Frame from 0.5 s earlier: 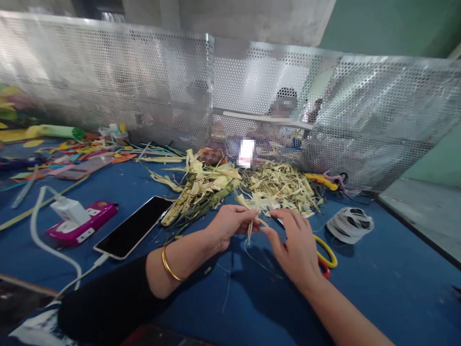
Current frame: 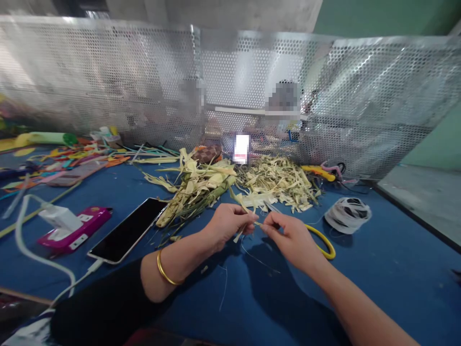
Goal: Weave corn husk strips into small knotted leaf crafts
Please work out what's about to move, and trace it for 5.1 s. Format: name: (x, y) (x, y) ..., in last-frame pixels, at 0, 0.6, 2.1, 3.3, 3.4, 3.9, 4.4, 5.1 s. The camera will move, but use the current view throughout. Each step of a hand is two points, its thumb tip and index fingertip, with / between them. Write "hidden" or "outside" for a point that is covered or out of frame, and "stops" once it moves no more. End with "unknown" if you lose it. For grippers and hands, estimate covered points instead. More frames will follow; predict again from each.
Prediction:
pale corn husk strip knot: (255, 223) (262, 236) (252, 210) (261, 216) (260, 217) (258, 216) (257, 217) (266, 231)
left hand: (264, 216)/(254, 221) (271, 240)/(264, 251) (257, 194)/(259, 202) (267, 206)/(261, 210) (266, 208)/(259, 210) (265, 216)/(263, 215) (263, 218)/(263, 218) (272, 237)/(268, 243)
right hand: (260, 225)/(270, 237) (263, 218)/(268, 229) (256, 217)/(259, 229) (268, 216)/(261, 219) (267, 216)/(259, 219) (264, 214)/(259, 208) (264, 213)/(261, 212) (267, 209)/(271, 221)

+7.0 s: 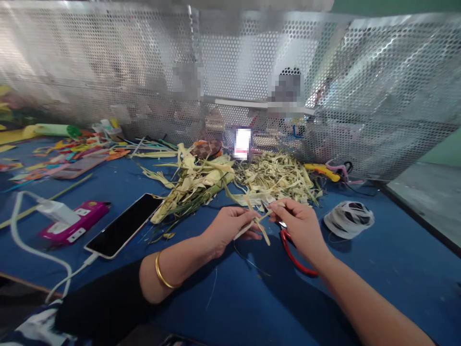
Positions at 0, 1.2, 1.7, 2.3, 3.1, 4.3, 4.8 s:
pale corn husk strip knot: (256, 221) (257, 213) (254, 220) (255, 221) (257, 215) (260, 234) (257, 227)
left hand: (261, 211)/(261, 221) (253, 215)/(253, 211) (257, 218)/(258, 218) (266, 218)/(261, 223) (242, 187)/(258, 208) (266, 233)/(260, 240) (259, 218)/(258, 231)
right hand: (269, 205)/(269, 211) (260, 217)/(258, 222) (260, 219)/(261, 230) (260, 218)/(257, 225) (266, 212)/(265, 219) (259, 217)/(256, 215) (266, 218)/(260, 219)

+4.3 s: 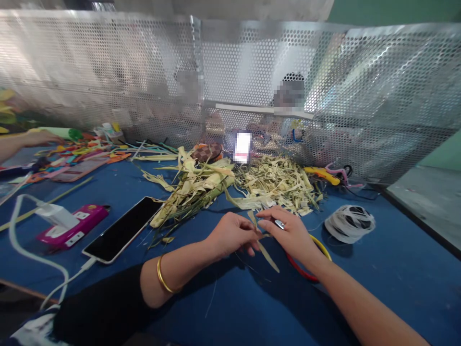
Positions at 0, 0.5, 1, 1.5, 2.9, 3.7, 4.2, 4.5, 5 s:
pale corn husk strip knot: (261, 238) (257, 232) (251, 227) (251, 226) (256, 226) (255, 220) (252, 224) (260, 221) (258, 222)
left hand: (267, 237)/(260, 245) (260, 222)/(259, 236) (258, 225)/(257, 230) (261, 223)/(260, 225) (261, 224)/(263, 221) (261, 217)/(257, 216) (260, 219)/(256, 218) (265, 228)/(266, 228) (260, 225)/(256, 221)
right hand: (260, 221)/(256, 219) (266, 222)/(261, 223) (256, 230)/(254, 233) (257, 232)/(251, 230) (260, 223)/(261, 232) (261, 216)/(263, 218) (257, 229)/(249, 232) (264, 216)/(264, 224) (259, 218)/(260, 225)

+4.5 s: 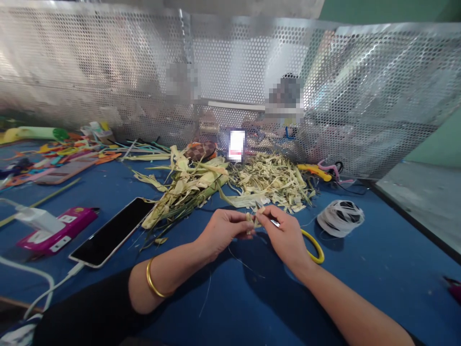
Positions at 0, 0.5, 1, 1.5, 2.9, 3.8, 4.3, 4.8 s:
pale corn husk strip knot: (254, 219) (252, 220) (250, 218) (253, 220) (257, 236) (257, 238) (257, 244) (253, 228)
left hand: (258, 226)/(259, 226) (253, 223)/(250, 219) (246, 212)/(241, 208) (254, 220)/(247, 217) (257, 238)/(255, 236) (263, 242)/(257, 241) (262, 248)/(257, 252) (261, 231)/(253, 236)
right hand: (258, 214)/(258, 222) (252, 215)/(253, 223) (257, 222)/(250, 218) (257, 213)/(259, 213) (255, 227)/(258, 233) (253, 221)/(256, 229) (250, 226)/(252, 232) (257, 219)/(260, 230)

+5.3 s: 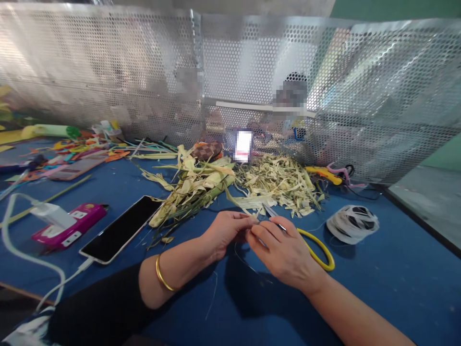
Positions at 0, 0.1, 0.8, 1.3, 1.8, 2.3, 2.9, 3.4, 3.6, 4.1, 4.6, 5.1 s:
pale corn husk strip knot: (254, 222) (252, 224) (249, 231) (260, 222) (263, 227) (264, 231) (266, 247) (270, 238) (272, 239) (269, 251) (263, 236) (259, 224)
left hand: (265, 224)/(260, 227) (265, 224)/(260, 227) (265, 218)/(259, 221) (269, 226)/(264, 227) (266, 232)/(264, 231) (268, 237)/(264, 237) (273, 253)/(256, 235) (274, 232)/(266, 242) (276, 232)/(268, 243) (275, 250)/(266, 256) (271, 233)/(262, 242) (263, 219)/(260, 226)
right hand: (257, 243)/(247, 237) (257, 243)/(246, 236) (261, 237)/(255, 229) (262, 227)/(265, 237) (266, 222)/(267, 230) (270, 219)/(271, 229) (261, 228)/(263, 237) (265, 223)/(268, 231) (265, 223)/(266, 229) (261, 226)/(266, 234) (267, 225)/(272, 237) (276, 214)/(275, 219)

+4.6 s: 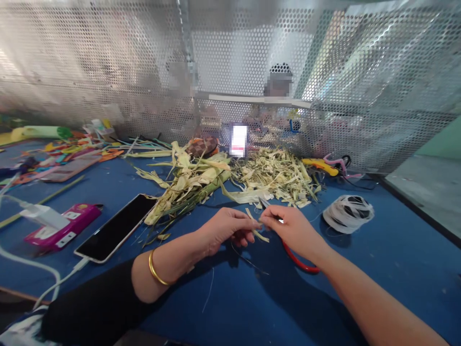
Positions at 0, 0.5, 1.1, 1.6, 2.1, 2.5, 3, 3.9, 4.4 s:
pale corn husk strip knot: (256, 228) (253, 216) (253, 213) (252, 214) (250, 213) (252, 212) (251, 212) (248, 219) (249, 219)
left hand: (264, 224)/(256, 233) (256, 211)/(254, 218) (254, 205)/(253, 215) (259, 219)/(257, 217) (259, 217)/(253, 215) (257, 219)/(254, 217) (252, 206)/(251, 210) (255, 213)/(252, 212) (259, 211)/(257, 214)
right hand: (261, 216)/(266, 228) (269, 205)/(269, 210) (260, 213)/(260, 217) (248, 233)/(240, 225) (252, 231)/(242, 232) (245, 244)/(236, 237) (254, 217)/(257, 225) (250, 228)/(250, 237) (261, 212)/(261, 219)

